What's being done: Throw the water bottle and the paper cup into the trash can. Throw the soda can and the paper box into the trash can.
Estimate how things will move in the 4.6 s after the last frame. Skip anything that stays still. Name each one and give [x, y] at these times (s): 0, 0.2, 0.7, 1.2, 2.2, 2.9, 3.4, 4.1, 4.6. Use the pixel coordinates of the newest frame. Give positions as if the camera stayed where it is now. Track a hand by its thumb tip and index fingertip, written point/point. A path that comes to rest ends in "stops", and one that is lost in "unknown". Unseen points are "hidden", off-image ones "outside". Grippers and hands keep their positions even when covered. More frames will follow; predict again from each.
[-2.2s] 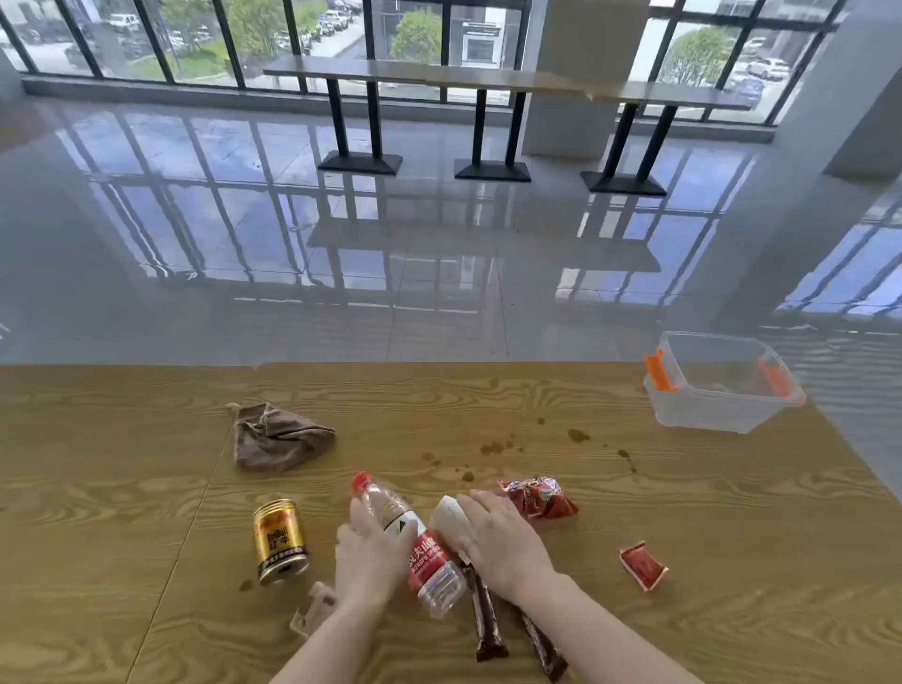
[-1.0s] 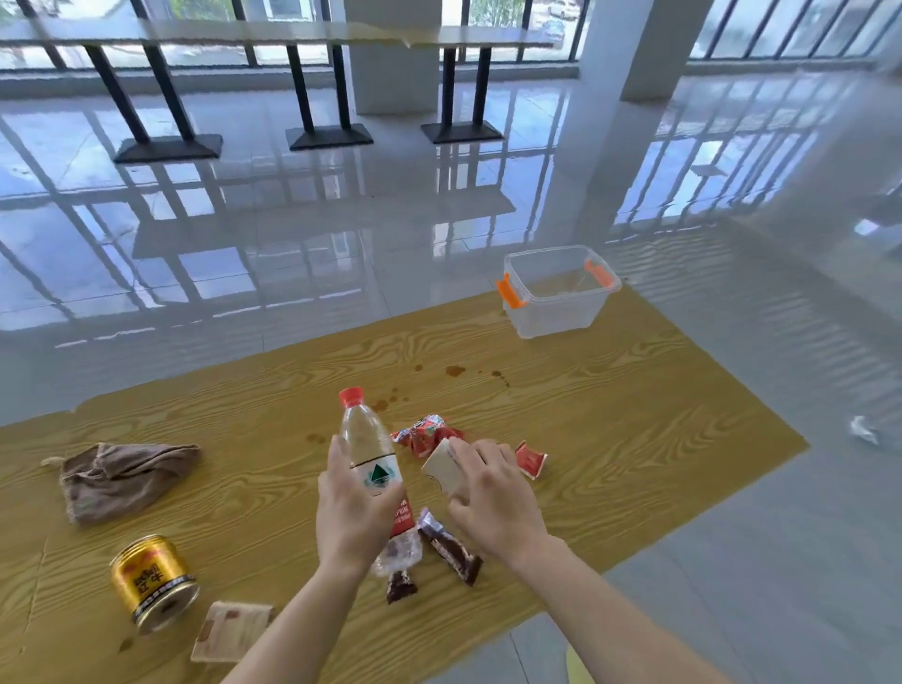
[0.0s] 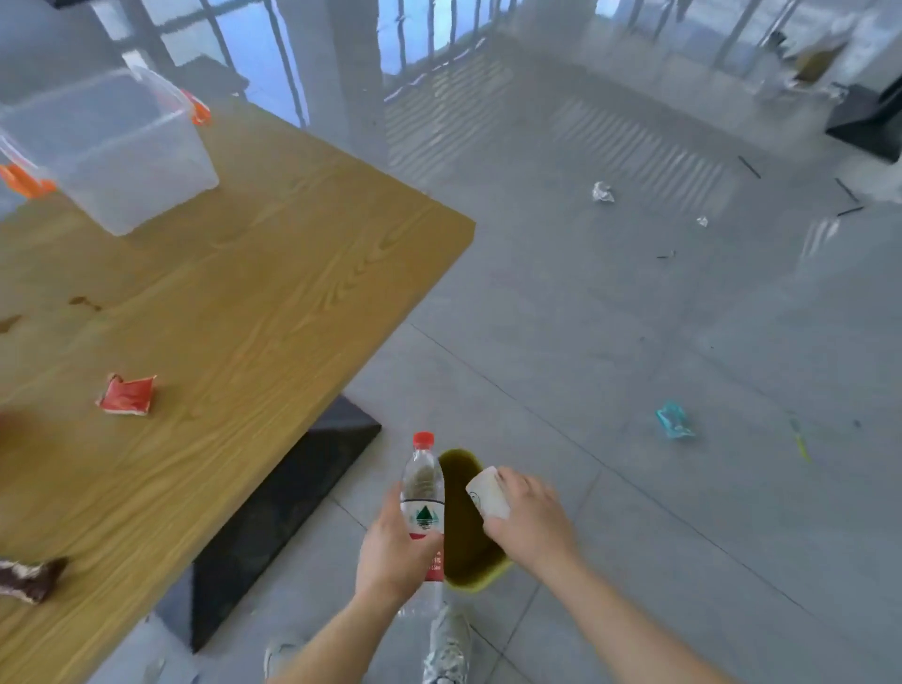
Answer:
clear water bottle with red cap: [424, 519] [424, 535] [441, 534] [454, 525] stops
white paper cup: [488, 494] [493, 510] [483, 527] [478, 541] stops
left hand: [448, 530]/[410, 476] [448, 531]/[423, 495] [457, 513]/[434, 495] [442, 509]/[430, 480] [279, 552]/[237, 482] outside outside outside outside
right hand: [487, 518]/[498, 472] [487, 526]/[501, 495] [477, 526]/[499, 505] [478, 513]/[493, 493] [338, 491]/[339, 423] outside outside outside outside

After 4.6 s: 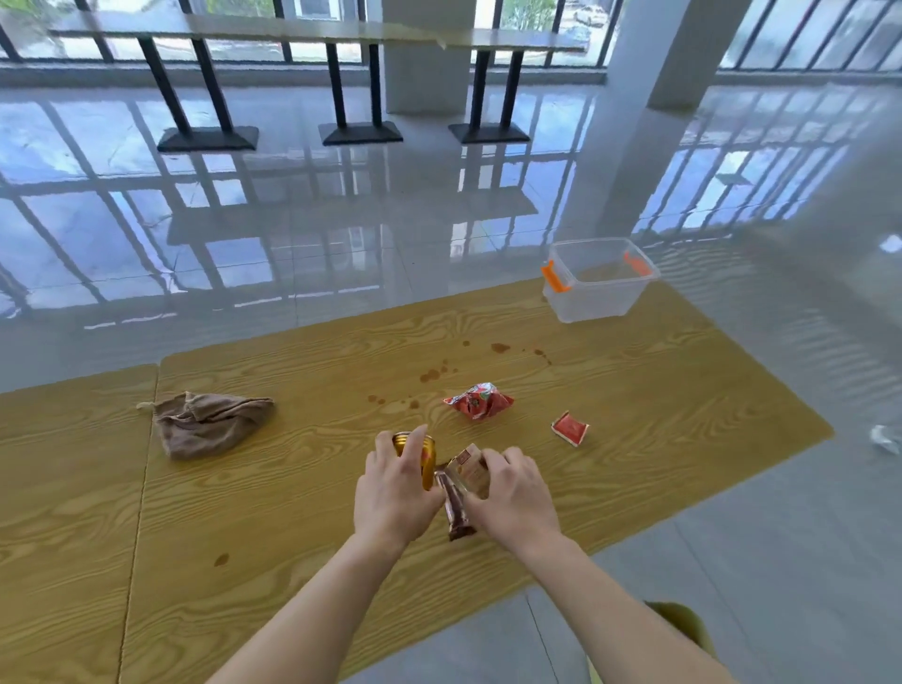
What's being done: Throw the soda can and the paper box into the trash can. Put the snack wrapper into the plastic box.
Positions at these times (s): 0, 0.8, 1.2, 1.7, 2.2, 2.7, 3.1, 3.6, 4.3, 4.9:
gold soda can: [416, 458] [662, 567] [655, 641] [634, 668] [618, 644] [618, 644] [618, 644] [618, 644] hidden hidden
small tan paper box: [471, 470] [843, 631] outside outside outside hidden hidden hidden hidden hidden
left hand: [438, 486]/[422, 424] [757, 617]/[739, 541] [741, 677]/[728, 614] outside/[696, 637] [681, 671]/[677, 628] [702, 660]/[697, 620] [748, 653]/[745, 607] [771, 603]/[753, 537] [527, 501]/[498, 450] [560, 354]/[540, 320]
right hand: [456, 484]/[479, 459] [795, 632]/[808, 615] outside outside outside outside/[741, 680] [779, 683]/[786, 665] [795, 617]/[793, 587] [599, 471]/[601, 436] [623, 333]/[631, 315]

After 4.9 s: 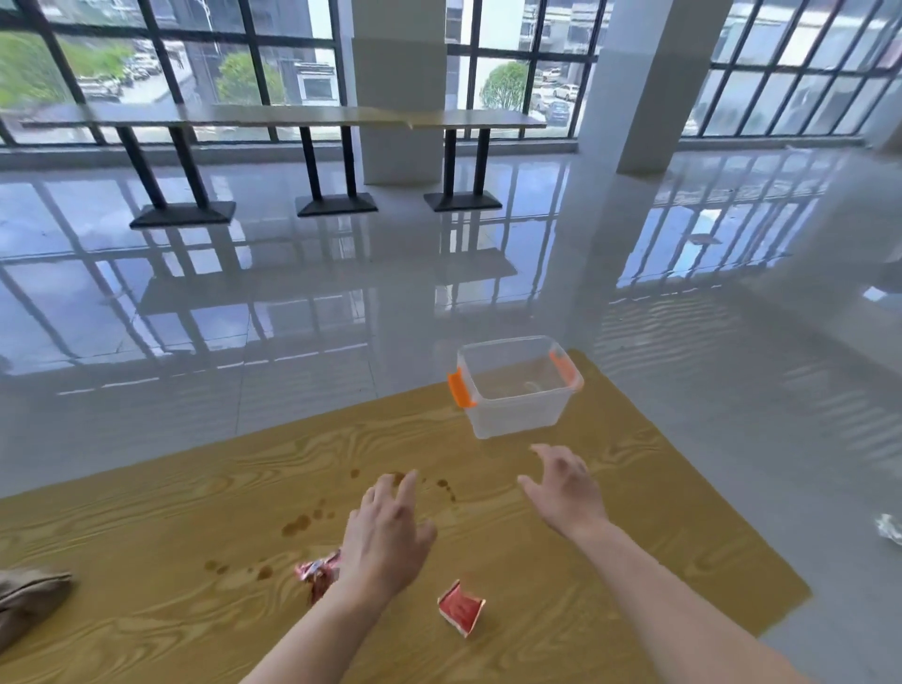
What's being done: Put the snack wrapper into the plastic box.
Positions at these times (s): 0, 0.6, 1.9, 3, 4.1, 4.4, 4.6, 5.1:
crumpled red snack wrapper: [321, 571] hidden hidden [339, 575] [180, 671] stops
small red snack packet: [459, 608] [459, 608] [459, 608] [459, 608] [459, 608] [459, 608] [447, 608] [274, 589]
clear plastic box with orange latches: [516, 386] [510, 388] [174, 637] outside stops
left hand: [429, 518]/[411, 466] [484, 389]/[465, 382] outside outside outside outside outside outside
right hand: [521, 477]/[535, 448] [569, 377]/[575, 375] [267, 551]/[284, 548] [340, 593]/[310, 567] [288, 598]/[259, 573] [422, 612]/[420, 563] [444, 625]/[427, 586] [267, 607]/[252, 582]

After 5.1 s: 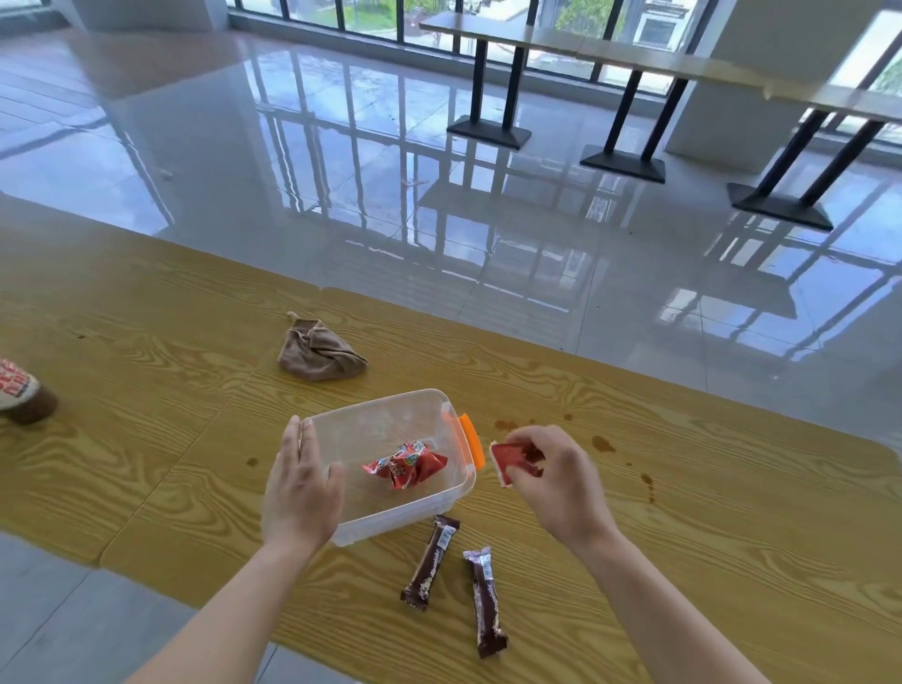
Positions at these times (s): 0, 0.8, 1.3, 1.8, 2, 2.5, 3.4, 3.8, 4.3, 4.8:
small red snack packet: [512, 461] [423, 485] stops
brown snack bar wrapper: [485, 602] [485, 602] [494, 558] [433, 449] [402, 461] [407, 498] stops
brown snack bar wrapper: [430, 561] [430, 561] [430, 561] [430, 561] [430, 561] [430, 561] [453, 471] [376, 465] [371, 509] [371, 509]
left hand: [332, 462]/[300, 423] [369, 469]/[301, 422] [373, 473]/[299, 421] [372, 471]/[298, 422] [373, 470]/[298, 420] [366, 475]/[299, 421] [363, 474]/[299, 422] [365, 469]/[298, 422] [357, 469]/[301, 421] [302, 465]/[290, 432]
right hand: [503, 470]/[503, 445] [500, 521]/[495, 504] [502, 574]/[492, 532] [439, 460]/[425, 437] [414, 462]/[394, 450] [461, 559]/[444, 551] [448, 492]/[450, 473] [387, 440]/[389, 428] [449, 458]/[459, 427] [458, 449]/[452, 405]

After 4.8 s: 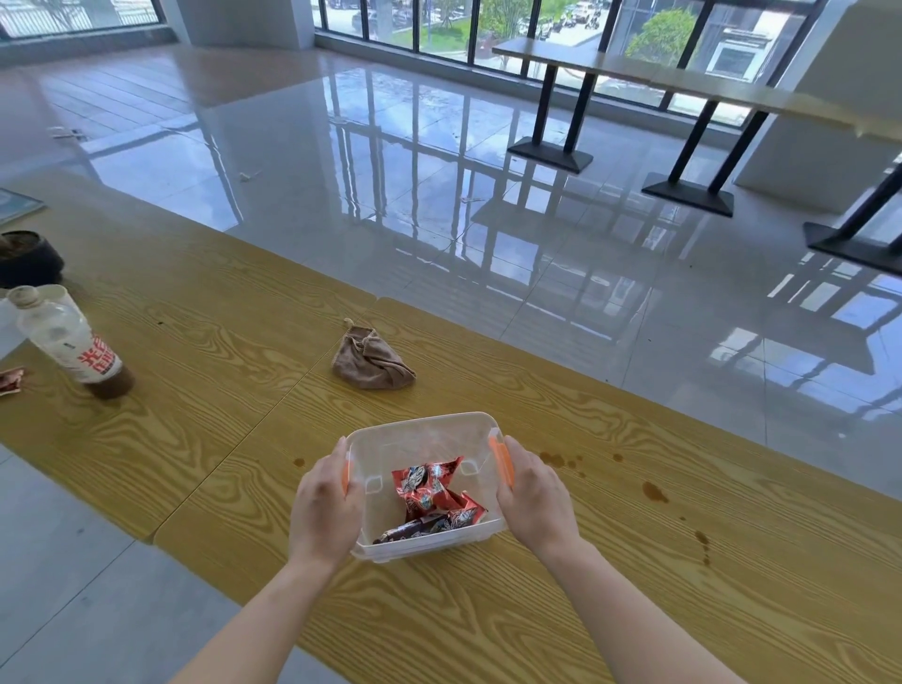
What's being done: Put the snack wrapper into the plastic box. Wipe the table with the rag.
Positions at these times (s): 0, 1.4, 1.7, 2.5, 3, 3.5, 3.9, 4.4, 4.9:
clear plastic box with orange latches: [426, 485] [726, 521] [786, 524] [848, 517] [855, 515] stops
left hand: [350, 473]/[341, 438] [682, 456]/[703, 425] [753, 455]/[770, 425] [827, 456]/[833, 426] [851, 465]/[830, 422] [770, 461]/[755, 400] [601, 442]/[575, 382] [339, 436]/[313, 391] [266, 484]/[250, 445]
right hand: [505, 477]/[502, 432] [870, 577]/[884, 535] outside outside outside [844, 484]/[858, 451] [660, 456]/[666, 417] [439, 425]/[444, 394] [354, 371]/[361, 338]

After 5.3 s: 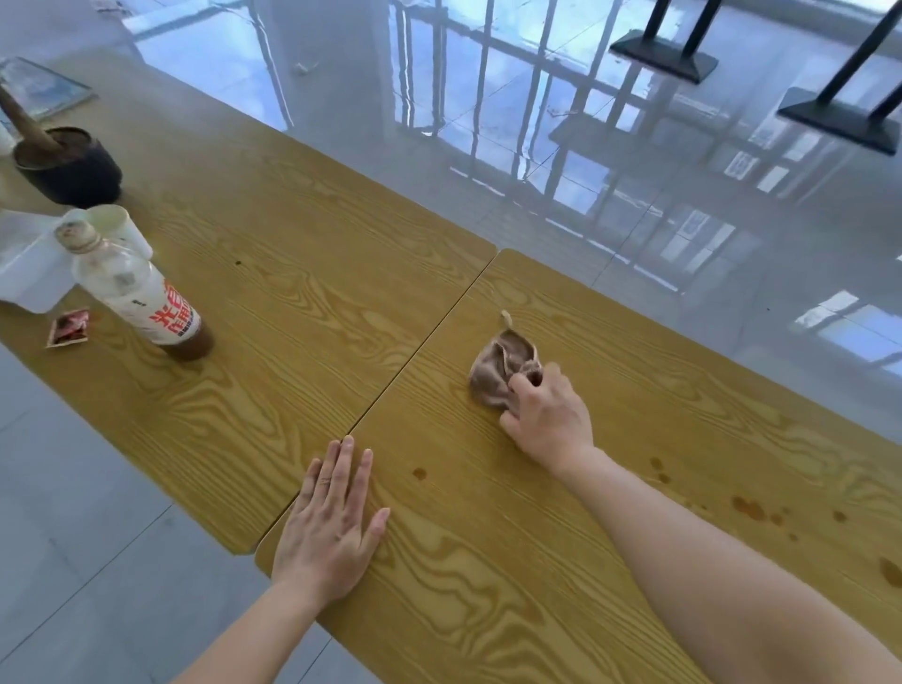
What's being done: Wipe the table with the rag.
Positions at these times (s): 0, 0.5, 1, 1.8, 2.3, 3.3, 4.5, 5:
brown rag: [503, 369] [471, 472] [466, 489] [467, 490] [635, 612] outside [878, 644] [890, 611]
left hand: [384, 508]/[359, 452] [402, 518]/[367, 462] [385, 521]/[366, 464] [408, 527]/[379, 469] [574, 539]/[564, 475] [650, 556]/[614, 486] [658, 561]/[613, 488] [652, 558]/[608, 488]
right hand: [512, 408]/[520, 400] [461, 538]/[457, 485] [470, 547]/[455, 512] [458, 549]/[451, 505] outside/[641, 633] outside outside outside

